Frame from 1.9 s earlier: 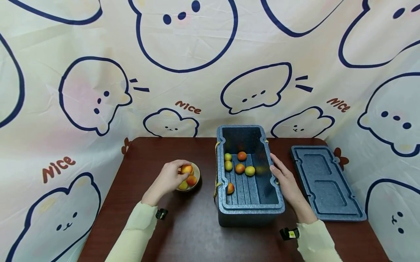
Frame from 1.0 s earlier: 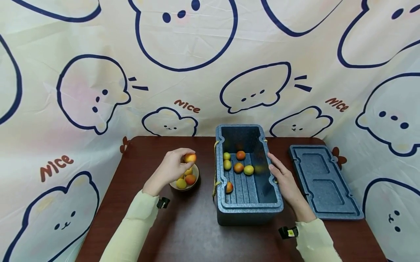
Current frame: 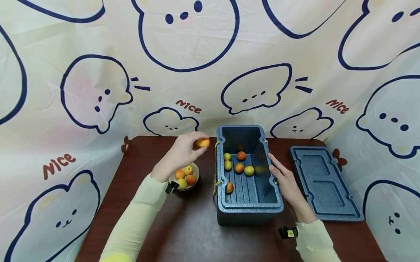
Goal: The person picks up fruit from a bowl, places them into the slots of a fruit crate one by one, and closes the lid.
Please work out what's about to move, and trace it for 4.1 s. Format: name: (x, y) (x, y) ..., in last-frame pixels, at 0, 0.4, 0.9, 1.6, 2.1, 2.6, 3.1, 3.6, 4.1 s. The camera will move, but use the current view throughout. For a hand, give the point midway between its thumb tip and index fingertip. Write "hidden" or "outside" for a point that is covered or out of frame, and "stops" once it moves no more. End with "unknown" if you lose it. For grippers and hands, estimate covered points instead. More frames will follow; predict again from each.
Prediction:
orange-red apricot: (203, 143) (206, 141) (211, 138) (214, 131) (220, 131) (228, 136) (237, 140) (242, 147) (245, 152)
left hand: (204, 144) (207, 142) (211, 140) (214, 133) (220, 133) (229, 137) (236, 143) (242, 149) (245, 154)

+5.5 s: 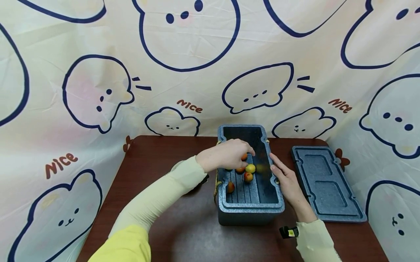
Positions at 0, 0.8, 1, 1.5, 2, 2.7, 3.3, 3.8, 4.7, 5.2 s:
left hand: (248, 161) (237, 147) (226, 143) (196, 143) (182, 157) (179, 173) (181, 179) (183, 181) stops

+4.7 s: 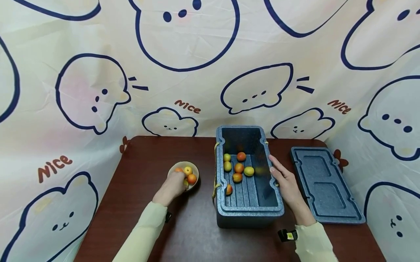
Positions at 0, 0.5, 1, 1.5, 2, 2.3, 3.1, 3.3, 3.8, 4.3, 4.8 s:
yellow-green apricot: (184, 183) (184, 182) (183, 177) (182, 171) (183, 165) (184, 160) (190, 151) (192, 149) (195, 144) (199, 142) (203, 141)
left hand: (180, 186) (181, 185) (182, 177) (183, 171) (184, 165) (185, 162) (191, 151) (192, 149) (196, 145) (200, 143) (204, 142)

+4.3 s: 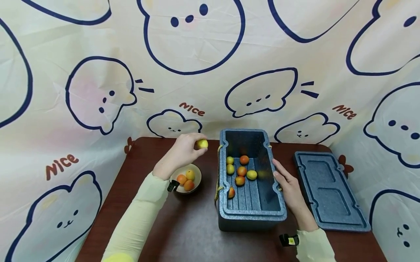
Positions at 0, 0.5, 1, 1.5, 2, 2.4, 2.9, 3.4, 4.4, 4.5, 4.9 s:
yellow-green apricot: (203, 144) (206, 142) (211, 142) (217, 141) (222, 141) (225, 140) (229, 140) (233, 141) (244, 146) (245, 146) (247, 150)
left hand: (204, 145) (208, 144) (213, 143) (218, 142) (223, 142) (226, 142) (230, 141) (235, 143) (246, 148) (246, 148) (249, 151)

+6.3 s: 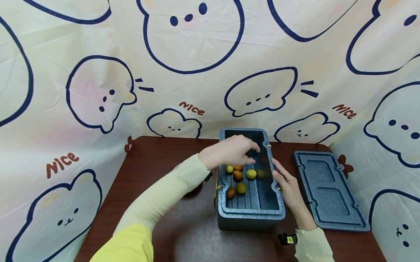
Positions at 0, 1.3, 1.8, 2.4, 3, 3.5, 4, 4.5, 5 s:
left hand: (253, 158) (215, 141) (189, 150) (177, 163) (171, 170) (173, 170) (177, 171) (177, 171) (181, 175)

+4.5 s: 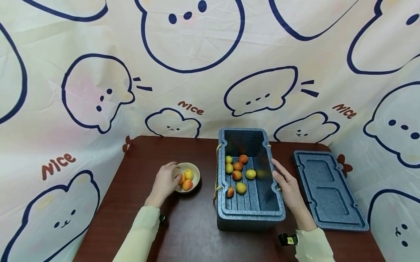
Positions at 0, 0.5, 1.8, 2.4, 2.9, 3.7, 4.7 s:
orange apricot: (181, 179) (181, 178) (183, 180) (183, 175) (183, 167) (185, 157) (189, 147)
left hand: (176, 171) (180, 176) (182, 181) (181, 177) (181, 168) (185, 158) (190, 148)

